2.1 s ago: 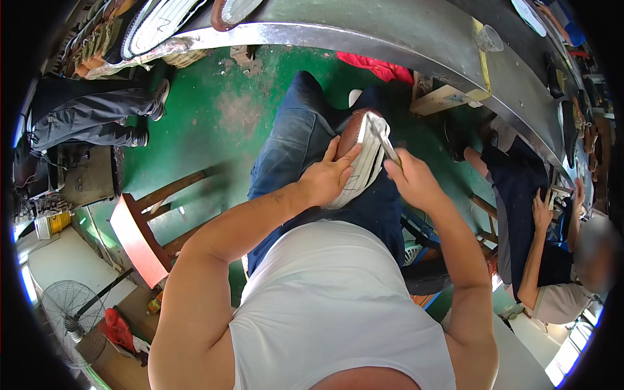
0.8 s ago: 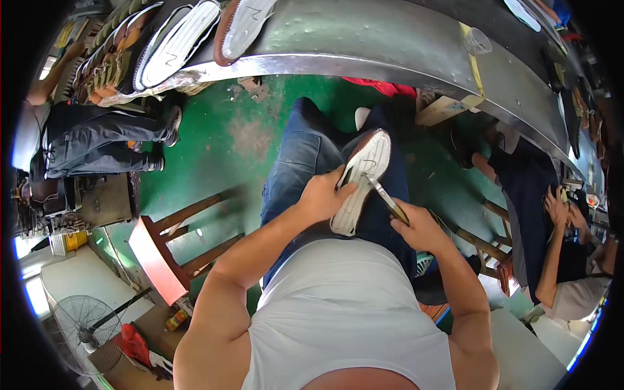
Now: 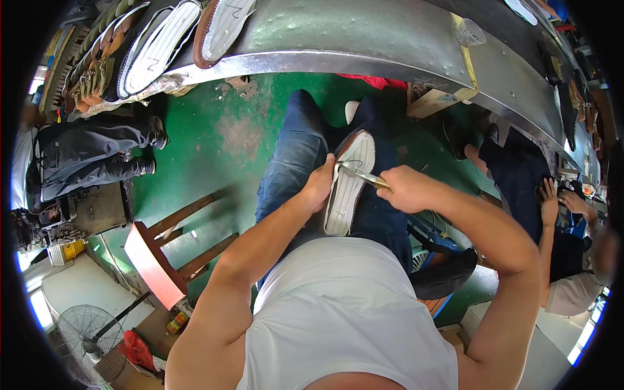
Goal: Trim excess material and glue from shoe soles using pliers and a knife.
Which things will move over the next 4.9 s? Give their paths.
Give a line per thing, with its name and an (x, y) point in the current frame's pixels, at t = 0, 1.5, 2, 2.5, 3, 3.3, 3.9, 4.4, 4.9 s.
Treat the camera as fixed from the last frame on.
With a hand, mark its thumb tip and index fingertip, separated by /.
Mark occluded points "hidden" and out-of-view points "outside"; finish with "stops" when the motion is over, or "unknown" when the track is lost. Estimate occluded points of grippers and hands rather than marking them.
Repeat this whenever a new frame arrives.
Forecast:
metal lasting pliers: (367, 177) (379, 170) (356, 199) (365, 222) (384, 212) (379, 190) (368, 222) stops
brown leather shoe: (348, 182) (343, 179) (342, 182) (350, 179) (348, 176) (343, 176) (334, 78) (342, 77) (352, 116)
left hand: (332, 154)/(349, 165) (352, 161)/(353, 158) (350, 161)/(352, 159) (352, 177)/(346, 156) (345, 202)/(323, 171) (338, 190)/(336, 166) (299, 60)/(356, 62) (303, 59)/(359, 57) (319, 113)/(351, 102)
right hand: (379, 193)/(388, 191) (382, 187)/(390, 195) (371, 214)/(374, 203) (383, 233)/(386, 224) (388, 230)/(388, 233) (380, 200)/(380, 210) (378, 232)/(387, 217) (358, 164)/(393, 101) (385, 122)/(376, 92)

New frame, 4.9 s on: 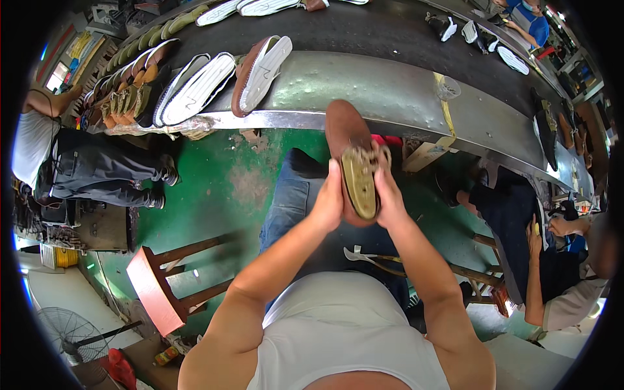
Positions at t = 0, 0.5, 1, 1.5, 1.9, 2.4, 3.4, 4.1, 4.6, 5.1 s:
metal lasting pliers: (374, 259) (374, 259) (374, 259) (374, 259) (374, 259) (374, 259) (349, 182) (329, 210) (333, 208) (339, 200)
brown leather shoe: (354, 164) (353, 232) (359, 226) (413, 25) (394, 29) stops
brown leather shoe: (261, 74) (261, 74) (261, 74) (269, 71) (324, 194) (334, 227) (310, 224) (313, 222) (315, 221) (319, 221)
left hand: (329, 161)/(353, 155) (348, 196)/(357, 196) (358, 202)/(357, 185) (265, 81)/(249, 71) (295, 226)/(293, 189) (367, 202)/(362, 193) (309, 197)/(306, 175) (306, 189)/(307, 172) (305, 189)/(306, 172) (313, 184)/(314, 171)
right hand: (379, 168)/(373, 146) (369, 208)/(353, 215) (361, 241)/(364, 217) (422, 43)/(428, 44) (370, 194)/(375, 164) (370, 235)/(378, 218) (351, 211)/(343, 203) (342, 232)/(333, 229) (343, 225)/(337, 215) (335, 222)/(342, 208)

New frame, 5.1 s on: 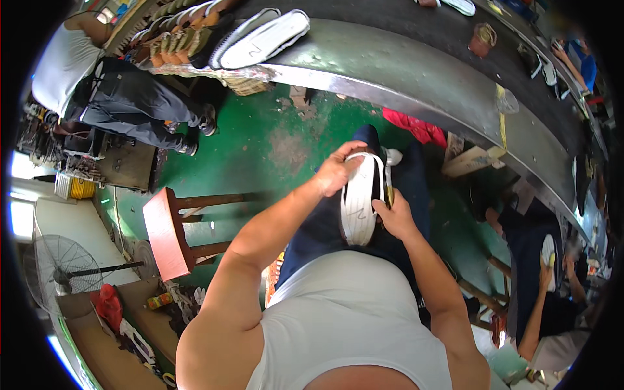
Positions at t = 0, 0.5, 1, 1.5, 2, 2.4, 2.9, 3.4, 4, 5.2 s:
metal lasting pliers: (389, 180) (397, 240) (397, 240) (397, 240) (397, 240) (397, 240) (397, 240) (425, 254) (404, 225) (412, 215)
brown leather shoe: (360, 198) (390, 165) (387, 219) (399, 217) (400, 202) (401, 197) (400, 178) (383, 212) (388, 213) (392, 209)
left hand: (364, 159)/(367, 147) (381, 181)/(381, 130) (389, 198)/(380, 178) (395, 190)/(391, 173) (392, 222)/(396, 172) (389, 216)/(395, 165) (393, 204)/(393, 157) (393, 198)/(384, 196) (366, 215)/(384, 204) (384, 210)/(394, 190)
right hand: (375, 203)/(384, 191) (411, 231)/(409, 225) (396, 212)/(382, 211) (406, 217)/(395, 216) (406, 210)/(405, 216) (395, 222)/(411, 171) (391, 209)/(416, 166) (420, 270)/(420, 261) (405, 246)/(409, 242) (410, 236)/(415, 235)

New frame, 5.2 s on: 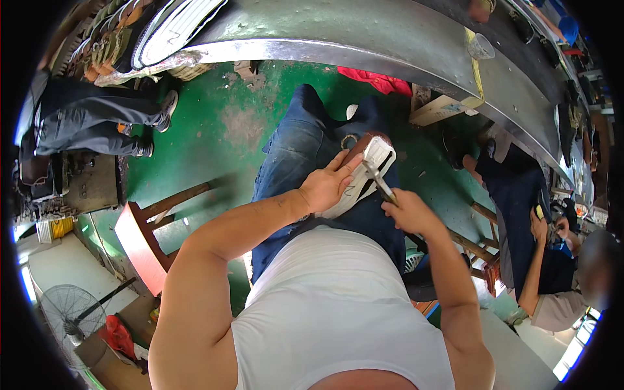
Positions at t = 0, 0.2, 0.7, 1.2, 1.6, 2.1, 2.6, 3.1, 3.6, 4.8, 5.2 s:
metal lasting pliers: (381, 183) (387, 155) (377, 185) (405, 198) (376, 182) (377, 164) (374, 172) (391, 180) (381, 159) (364, 221) (378, 223)
brown leather shoe: (359, 175) (362, 177) (360, 176) (346, 167) (352, 175) (351, 174) (350, 174) (348, 175) (350, 178) (356, 176) (360, 177)
left hand: (350, 178)/(358, 153) (354, 184)/(366, 158) (337, 210)/(335, 164) (372, 135)/(361, 121) (344, 163)/(335, 168) (341, 146)/(353, 149) (353, 151)/(354, 144) (364, 155)/(359, 149) (368, 161)/(356, 149) (360, 179)/(349, 149) (346, 211)/(337, 171)
right hand: (384, 202)/(390, 199) (382, 180)/(388, 180) (377, 199)/(383, 199) (394, 214)/(393, 206) (381, 211)/(379, 205) (381, 185)/(390, 186) (370, 194)/(373, 198) (394, 198)/(385, 204) (386, 174)/(393, 185) (381, 232)/(383, 221) (385, 241)/(392, 244)

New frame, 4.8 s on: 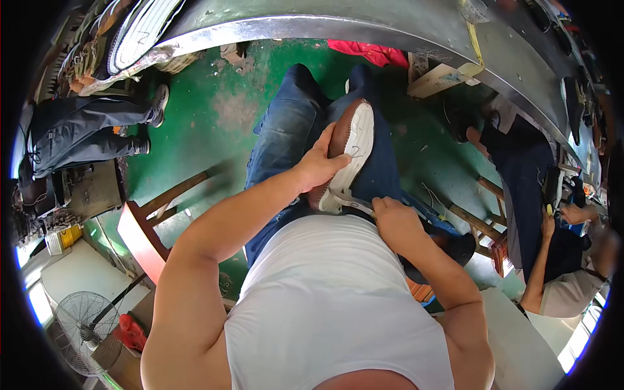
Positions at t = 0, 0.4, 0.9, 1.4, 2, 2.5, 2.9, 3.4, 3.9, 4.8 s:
metal lasting pliers: (356, 204) (371, 205) (373, 178) (438, 71) outside outside outside outside (389, 159) (382, 165)
brown leather shoe: (346, 156) (351, 156) (350, 154) outside outside stops
black leather shoe: (146, 31) (146, 31) (146, 31) (146, 31) (146, 31) (146, 31) (146, 31) (146, 31) (154, 47) (325, 148)
left hand: (350, 159)/(339, 127) (338, 193)/(327, 151) (346, 160)/(328, 130) outside outside outside outside (167, 23)/(142, 11) (162, 60)/(143, 56) (335, 115)/(331, 81)
right hand: (377, 214)/(379, 202) (382, 224)/(390, 226) (379, 194)/(381, 198) (438, 88)/(452, 68) outside (400, 3)/outside outside outside (389, 158)/(377, 167) (377, 196)/(375, 180)

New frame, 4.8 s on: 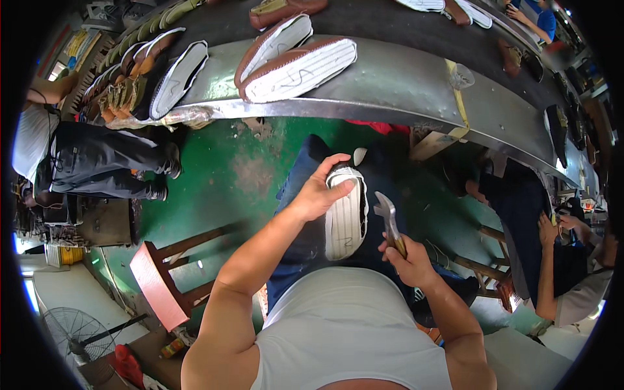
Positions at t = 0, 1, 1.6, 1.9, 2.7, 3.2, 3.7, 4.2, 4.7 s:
metal lasting pliers: (391, 224) (372, 211) (357, 198) (355, 201) (387, 185) (395, 250) (388, 254) (383, 258) (378, 260)
black leather shoe: (345, 212) (342, 218) (339, 217) (336, 214) (359, 213) (357, 227) (374, 215) (364, 229) (369, 226)
left hand: (353, 185)/(349, 156) (340, 184)/(339, 164) (331, 181)/(330, 165) (319, 197)/(327, 166) (357, 239)/(366, 209) (358, 261)/(364, 241) (369, 244)/(378, 194) (351, 199)/(370, 207) (359, 189)/(373, 196)
right hand: (387, 250)/(385, 238) (374, 232)/(365, 229) (364, 219)/(366, 218) (362, 213)/(364, 204) (375, 210)/(380, 190) (370, 246)/(383, 231) (392, 206)/(371, 218) (379, 223)/(367, 231) (386, 242)/(388, 227)

